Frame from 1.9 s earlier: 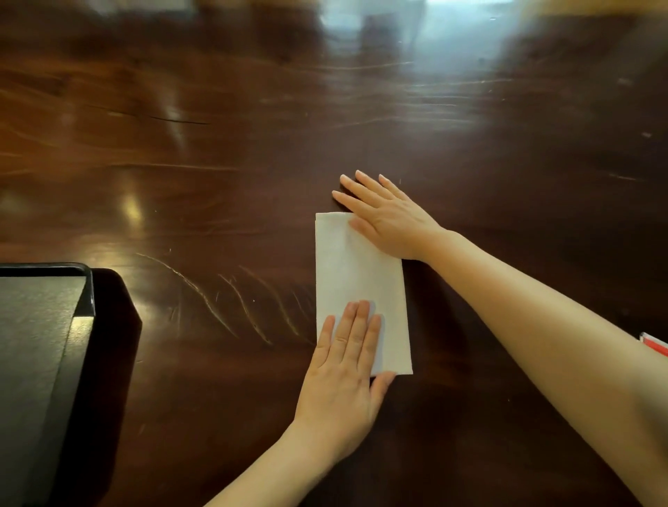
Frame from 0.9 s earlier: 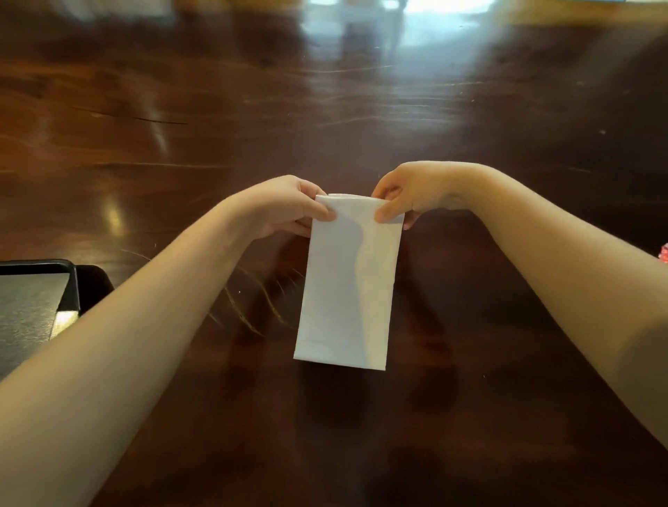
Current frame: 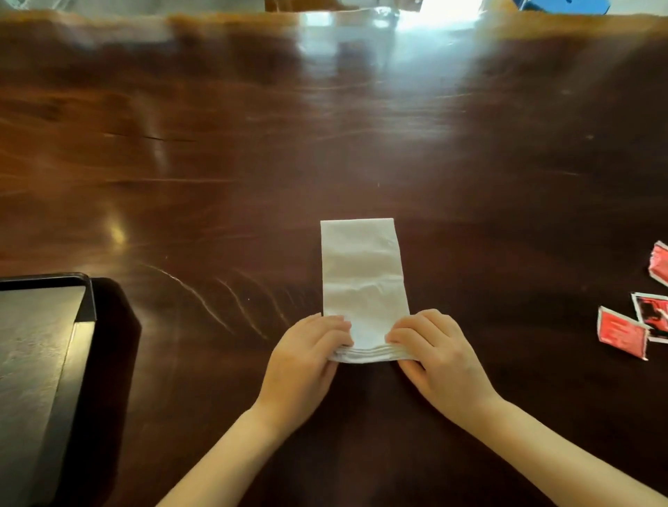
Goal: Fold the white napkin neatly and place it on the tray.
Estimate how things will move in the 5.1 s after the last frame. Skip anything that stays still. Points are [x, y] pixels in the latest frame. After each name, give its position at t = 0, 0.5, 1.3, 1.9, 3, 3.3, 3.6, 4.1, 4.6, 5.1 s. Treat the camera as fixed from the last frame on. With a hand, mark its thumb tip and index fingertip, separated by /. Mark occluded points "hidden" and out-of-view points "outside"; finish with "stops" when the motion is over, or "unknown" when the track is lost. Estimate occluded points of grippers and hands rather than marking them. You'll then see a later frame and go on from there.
white napkin: [364, 290] [363, 298] [368, 257] [366, 243] [370, 257] [369, 264] [379, 268] stops
left hand: [339, 348]/[351, 344] [375, 275]/[381, 248] [356, 255]/[354, 235] [336, 211]/[334, 200] [357, 213]/[355, 211] [358, 222]/[350, 213] [370, 253]/[379, 227] [390, 283]/[378, 222] [390, 298]/[377, 230] [393, 308]/[383, 245]
right hand: [401, 348]/[391, 341] [396, 355]/[387, 346] [386, 241]/[388, 231] [400, 220]/[398, 228] [402, 223]/[398, 222] [402, 239]/[398, 233] [399, 241]/[396, 235] [408, 256]/[402, 233] [408, 256]/[402, 229] [407, 257]/[406, 226]

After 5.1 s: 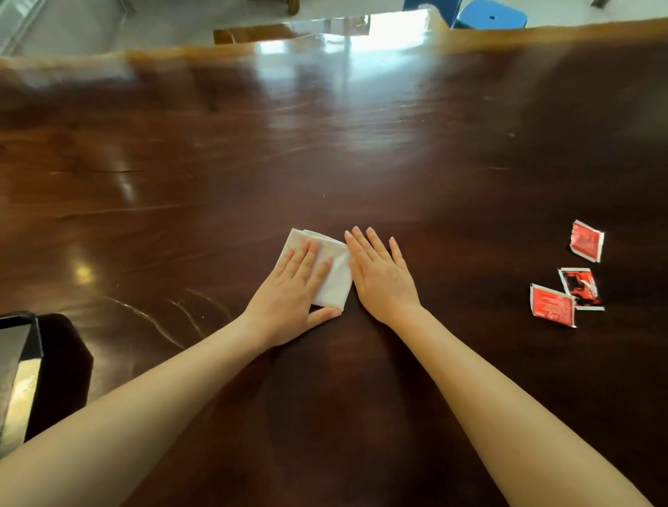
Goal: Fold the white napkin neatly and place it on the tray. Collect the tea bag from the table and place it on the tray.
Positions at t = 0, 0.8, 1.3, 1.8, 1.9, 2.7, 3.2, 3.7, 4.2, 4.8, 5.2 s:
white napkin: [322, 270] [326, 265] [267, 302] [53, 375] outside outside outside outside outside stops
left hand: [342, 307]/[330, 250] [285, 209]/[301, 215] [222, 288]/[214, 289] outside outside outside outside outside outside [177, 384]/[199, 362] [471, 365]/[471, 348]
right hand: [354, 258]/[350, 230] [354, 201]/[335, 224] [303, 229]/[295, 268] [64, 304]/[63, 341] outside outside outside/[8, 358] outside/[2, 356] outside [266, 384]/[298, 344] [563, 373]/[557, 356]

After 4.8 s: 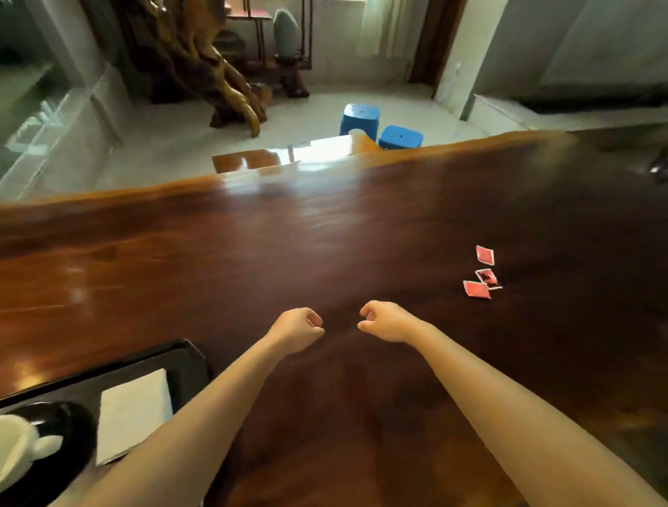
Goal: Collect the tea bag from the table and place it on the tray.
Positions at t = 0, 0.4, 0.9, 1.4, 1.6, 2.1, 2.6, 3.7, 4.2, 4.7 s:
red tea bag packet: [487, 277] [487, 277] [486, 279] [487, 280] [488, 277] [469, 275] [459, 288] [417, 291] [333, 315] [226, 388]
red tea bag packet: [485, 255] [485, 255] [485, 255] [485, 255] [485, 255] [485, 255] [485, 255] [454, 274] [363, 303] [241, 370]
left hand: [322, 327]/[323, 322] [443, 311]/[441, 307] [478, 287]/[469, 270] [470, 281]/[470, 284] [464, 278]/[465, 279] [460, 274]/[465, 277] [461, 285]/[457, 281] [421, 289]/[417, 283] [338, 319]/[338, 306] [226, 391]/[241, 367]
right hand: [358, 323]/[363, 311] [485, 310]/[482, 307] [494, 280]/[504, 275] [493, 278]/[496, 278] [494, 273]/[492, 274] [488, 269]/[482, 263] [492, 262]/[487, 255] [458, 270]/[452, 264] [365, 299]/[363, 294] [244, 352]/[231, 352]

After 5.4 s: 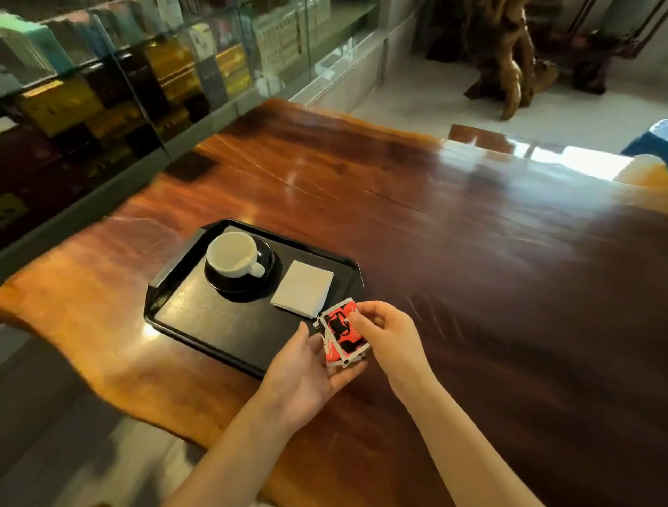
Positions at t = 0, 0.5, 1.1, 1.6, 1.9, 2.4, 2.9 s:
red tea bag packet: [345, 328] [318, 317] [233, 312] [229, 314] [233, 328] stops
left hand: [311, 323]/[348, 324] [309, 321]/[325, 308] [233, 306]/[236, 287] [224, 311]/[221, 299] [229, 325]/[226, 314] [223, 337]/[229, 321] [222, 339]/[230, 313]
right hand: [350, 310]/[345, 304] [314, 334]/[330, 291] [228, 330]/[243, 298] [223, 327]/[243, 304] [232, 337]/[252, 308] [248, 338]/[262, 325] [240, 345]/[267, 320]

